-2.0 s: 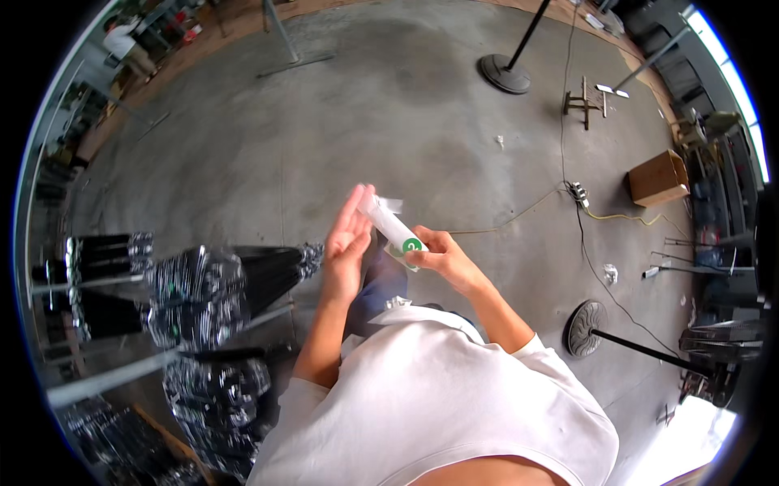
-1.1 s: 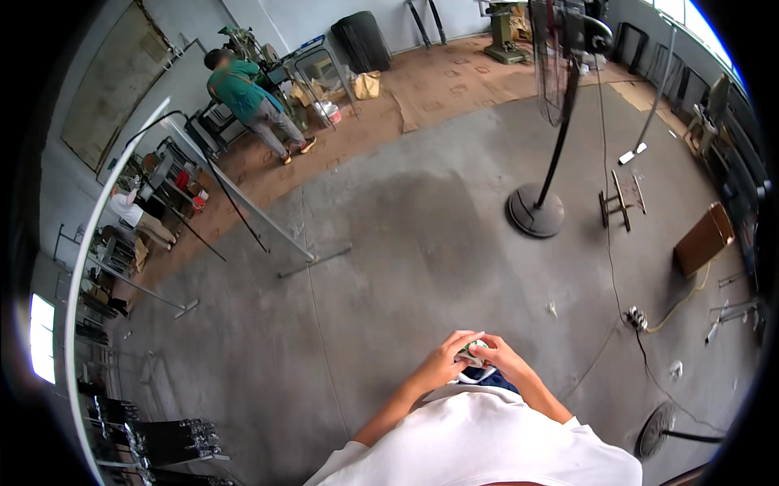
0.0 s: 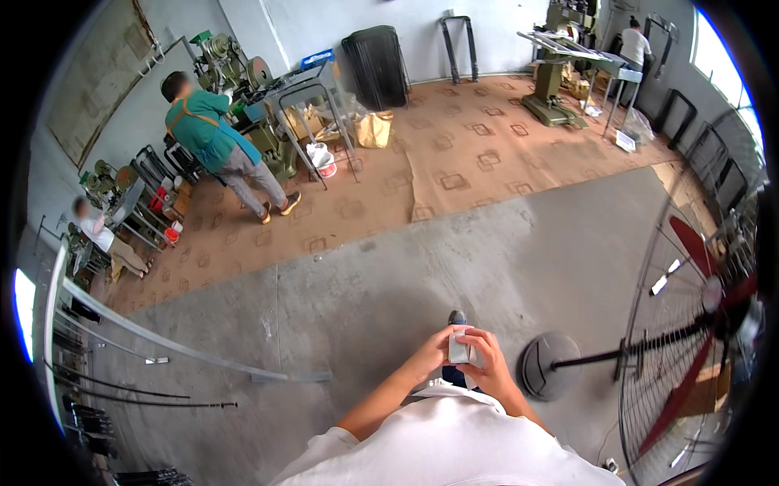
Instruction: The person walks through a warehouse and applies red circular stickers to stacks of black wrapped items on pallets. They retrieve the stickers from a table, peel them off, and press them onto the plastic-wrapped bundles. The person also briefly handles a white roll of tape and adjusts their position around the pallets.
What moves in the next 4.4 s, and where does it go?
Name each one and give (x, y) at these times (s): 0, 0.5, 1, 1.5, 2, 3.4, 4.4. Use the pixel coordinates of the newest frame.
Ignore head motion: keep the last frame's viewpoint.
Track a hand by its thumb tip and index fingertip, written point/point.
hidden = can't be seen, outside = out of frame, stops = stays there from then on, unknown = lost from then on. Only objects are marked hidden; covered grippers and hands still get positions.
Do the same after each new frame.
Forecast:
roll of green round stickers: (460, 346) (436, 190) (444, 102) (426, 76) (397, 65) (358, 50) hidden
left hand: (459, 352)/(471, 331) (435, 193)/(440, 179) (443, 104)/(444, 96) (422, 79)/(420, 73) (397, 69)/(392, 66) (358, 54)/(356, 55) (336, 63)/(335, 63)
right hand: (459, 367)/(459, 338) (449, 166)/(444, 163) (453, 91)/(442, 101) (429, 71)/(423, 80) (399, 59)/(396, 67) (357, 47)/(358, 52) (328, 62)/(324, 58)

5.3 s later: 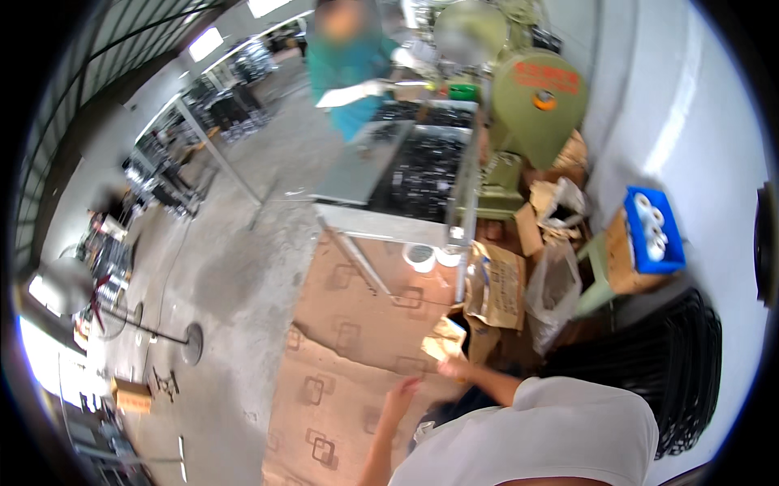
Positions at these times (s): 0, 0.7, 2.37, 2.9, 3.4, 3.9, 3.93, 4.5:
left hand: (414, 386)/(417, 379) (242, 342)/(249, 346) (187, 110)/(184, 109) (266, 129)/(271, 126) (300, 94)/(305, 93) (342, 73)/(344, 72) (344, 71)/(345, 71) (377, 45)/(377, 46)
right hand: (438, 368)/(442, 370) (255, 323)/(254, 326) (218, 99)/(215, 94) (280, 134)/(286, 135) (304, 84)/(305, 84) (337, 60)/(338, 62) (340, 58)/(341, 60) (382, 37)/(376, 41)

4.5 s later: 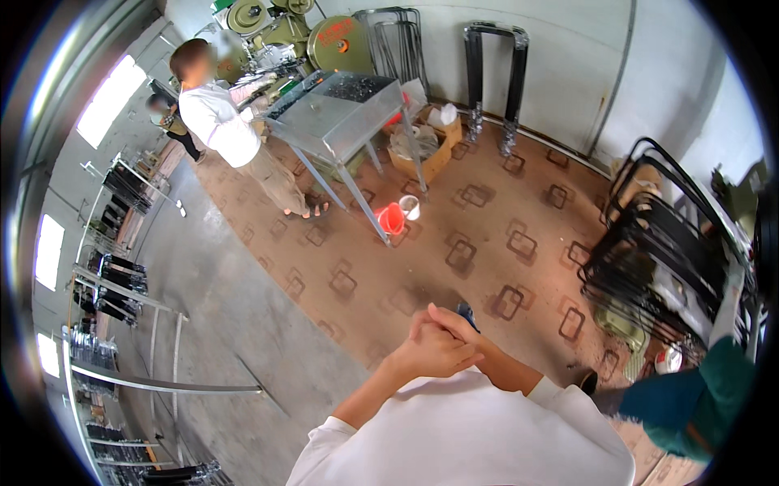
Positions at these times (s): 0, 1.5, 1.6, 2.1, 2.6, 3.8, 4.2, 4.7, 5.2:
roll of red round stickers: hidden hidden hidden (311, 108) (312, 112) (239, 317) (203, 403) (197, 466) outside
left hand: (471, 355)/(457, 354) (393, 75)/(393, 72) (386, 76)/(386, 73) (383, 84)/(379, 82) (380, 103)/(374, 100) (262, 369)/(267, 368) (260, 470)/(264, 466) outside outside
right hand: (432, 307)/(414, 338) (412, 65)/(409, 70) (392, 64)/(392, 69) (325, 90)/(321, 95) (313, 121)/(304, 119) (234, 321)/(244, 334) (206, 402)/(213, 409) (195, 459)/(204, 464) outside

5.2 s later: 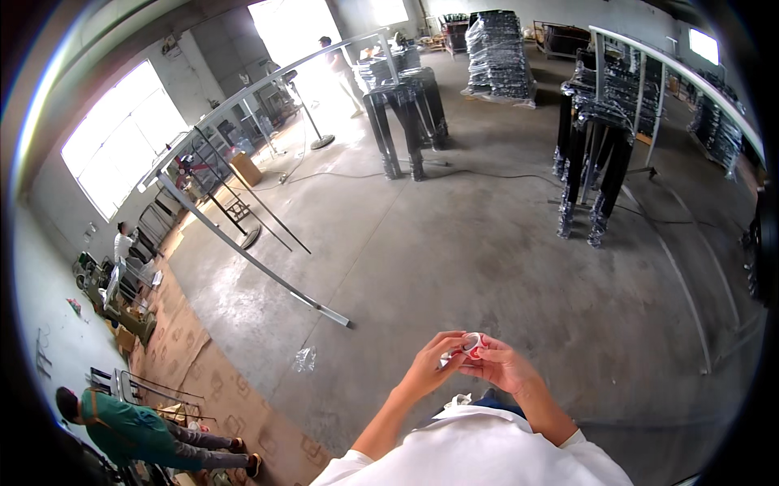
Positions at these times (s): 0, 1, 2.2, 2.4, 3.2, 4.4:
roll of red round stickers: (471, 346) (450, 163) (473, 91) (481, 89) (549, 95) (580, 94)
red round sticker: hidden hidden hidden hidden (550, 95) (605, 106)
left hand: (463, 357)/(468, 340) (441, 178)/(440, 180) (470, 93)/(470, 89) (480, 95)/(483, 91) (553, 95)/(552, 97) (593, 108)/(597, 107)
right hand: (480, 345)/(468, 339) (466, 162)/(467, 163) (473, 96)/(470, 99) (482, 95)/(479, 96) (550, 99)/(548, 101) (587, 101)/(586, 104)

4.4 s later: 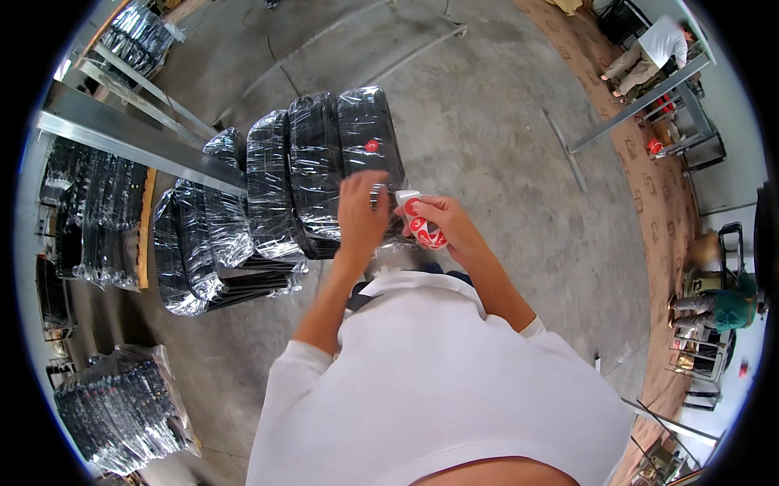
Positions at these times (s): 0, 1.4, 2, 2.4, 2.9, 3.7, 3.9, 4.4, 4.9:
roll of red round stickers: (422, 226) (435, 242) (420, 239) (421, 234) (428, 227) (395, 239) (374, 248) (344, 271) (347, 248)
left hand: (382, 189)/(383, 174) (362, 142)/(359, 141) (356, 148)/(347, 141) (367, 143)/(366, 134) (407, 209)/(411, 189) (369, 232)/(371, 213) (348, 244)/(350, 230) (322, 266)/(320, 252) (321, 246)/(323, 228)
right hand: (415, 202)/(401, 211) (426, 222)/(413, 230) (413, 218)/(400, 226) (416, 210)/(401, 217) (422, 197)/(410, 217) (379, 227)/(363, 226) (360, 239)/(347, 238) (326, 259)/(320, 230) (328, 231)/(316, 211)

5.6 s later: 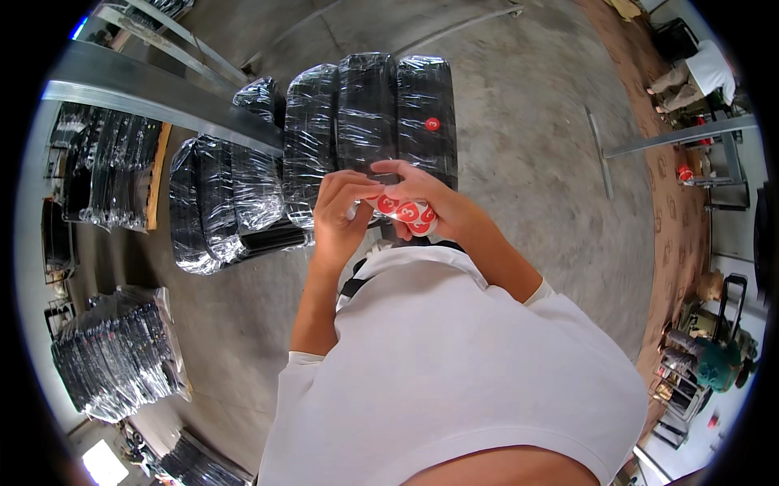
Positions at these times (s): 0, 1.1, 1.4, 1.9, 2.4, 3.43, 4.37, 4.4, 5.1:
roll of red round stickers: (410, 213) (415, 201) (419, 198) (374, 188) (356, 192) (350, 200) (384, 191) (382, 188) (247, 206)
red round sticker: (387, 203) (356, 93) (366, 113) stops
red round sticker: hidden hidden hidden hidden hidden hidden (303, 129) (304, 125) (267, 134)
left hand: (370, 198)/(377, 186) (357, 94)/(356, 92) (372, 135)/(373, 132) (364, 185)/(362, 160) (329, 171)/(343, 171) (317, 144)/(316, 124) (304, 131)/(305, 118) (306, 135)/(307, 120) (238, 202)/(241, 196)
right hand: (394, 192)/(374, 175) (407, 189)/(403, 190) (416, 179)/(412, 179) (370, 156)/(362, 166) (344, 186)/(342, 184) (340, 190)/(341, 193) (377, 171)/(371, 181) (375, 167)/(370, 178) (235, 199)/(238, 201)

